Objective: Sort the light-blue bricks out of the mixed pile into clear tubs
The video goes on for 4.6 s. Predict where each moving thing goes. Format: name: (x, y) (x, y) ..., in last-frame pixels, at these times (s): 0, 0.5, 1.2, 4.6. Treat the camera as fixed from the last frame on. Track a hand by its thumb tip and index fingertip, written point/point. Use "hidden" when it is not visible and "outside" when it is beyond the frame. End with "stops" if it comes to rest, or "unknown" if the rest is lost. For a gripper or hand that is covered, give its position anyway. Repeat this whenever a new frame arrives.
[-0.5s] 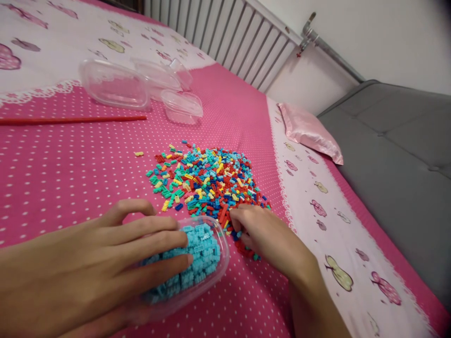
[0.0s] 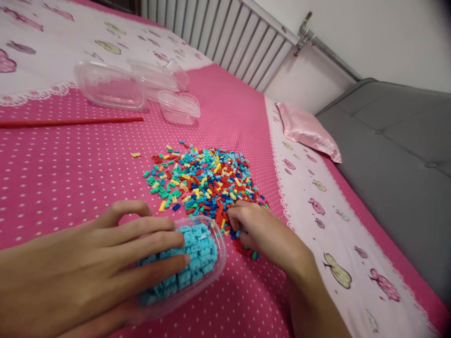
light-blue brick: (238, 234) (249, 244) (169, 319) hidden
right hand: (252, 233)/(241, 233) (256, 240)/(251, 247) (174, 296)/(154, 331) (270, 244)/(260, 248)

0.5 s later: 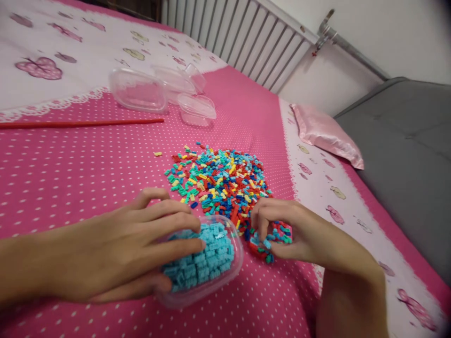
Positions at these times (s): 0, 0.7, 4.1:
light-blue brick: (267, 244) (194, 306) hidden
left hand: (177, 282)/(205, 250) (173, 255)/(182, 241) (176, 285)/(199, 274)
right hand: (274, 241)/(270, 247) (197, 285)/(183, 314) (288, 247)/(277, 250)

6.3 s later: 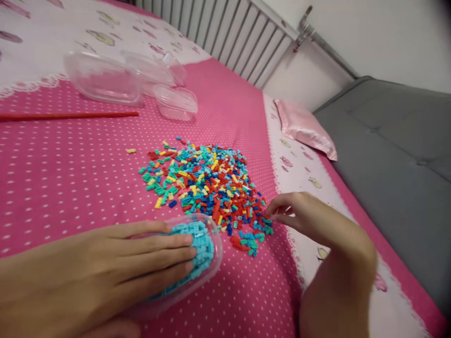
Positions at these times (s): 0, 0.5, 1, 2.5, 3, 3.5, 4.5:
right hand: (273, 216)/(267, 221) (267, 221)/(259, 222) (246, 241)/(240, 250) (253, 217)/(246, 221) (248, 217)/(244, 222) (253, 221)/(250, 225) (214, 259)/(209, 267)

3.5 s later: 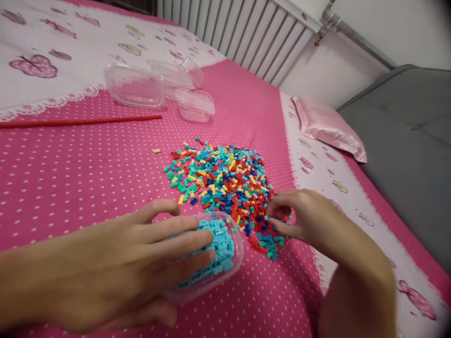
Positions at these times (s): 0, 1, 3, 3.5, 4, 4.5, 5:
small bunch of light-blue bricks: hidden hidden (269, 209) (269, 204) (276, 221) (241, 249) (238, 232)
left hand: (180, 313)/(211, 265) (185, 323)/(221, 280) unknown
right hand: (272, 222)/(269, 225) (234, 255)/(230, 262) (272, 211)/(273, 206) (278, 208)/(274, 209) (277, 225)/(268, 224) (241, 249)/(240, 256) (237, 235)/(231, 238)

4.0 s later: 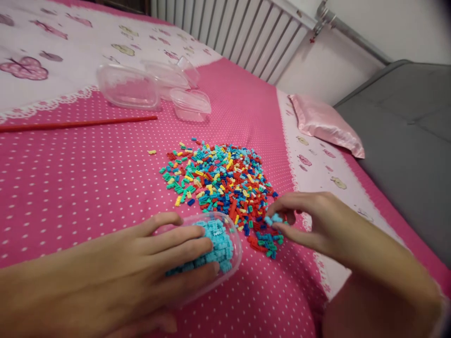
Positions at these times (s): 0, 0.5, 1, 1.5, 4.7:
small bunch of light-blue bricks: (273, 220) (238, 249) (235, 232) (226, 230) hidden
right hand: (274, 223)/(265, 223) (239, 250)/(237, 256) (234, 235)/(228, 238) (232, 230)/(219, 237) (272, 203)/(264, 202)

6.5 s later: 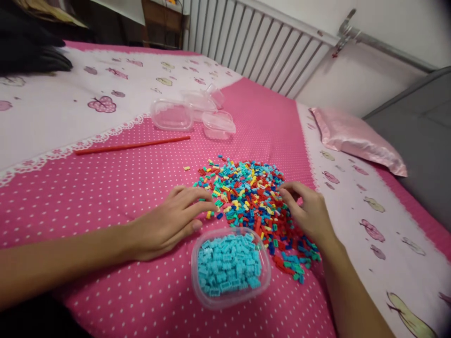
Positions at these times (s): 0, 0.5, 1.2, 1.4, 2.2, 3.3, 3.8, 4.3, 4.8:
pile of mixed colored bricks: (250, 197) (250, 197) (250, 197) (250, 197) (250, 197) (252, 201) (263, 206) (254, 207) (248, 207)
left hand: (203, 226)/(219, 215) (202, 219)/(218, 213) (209, 219)/(220, 211) (208, 220)/(219, 211) (207, 221)/(218, 212) (266, 167)/(266, 161) (264, 181)/(273, 184) (233, 188)/(243, 182) (238, 193)/(246, 193)
right hand: (281, 189)/(278, 193) (247, 207)/(240, 188) (230, 247)/(224, 254) (226, 249)/(220, 253) (225, 262)/(211, 250) (289, 175)/(276, 166) (298, 176)/(275, 180) (274, 186)/(266, 177) (253, 200)/(252, 196)

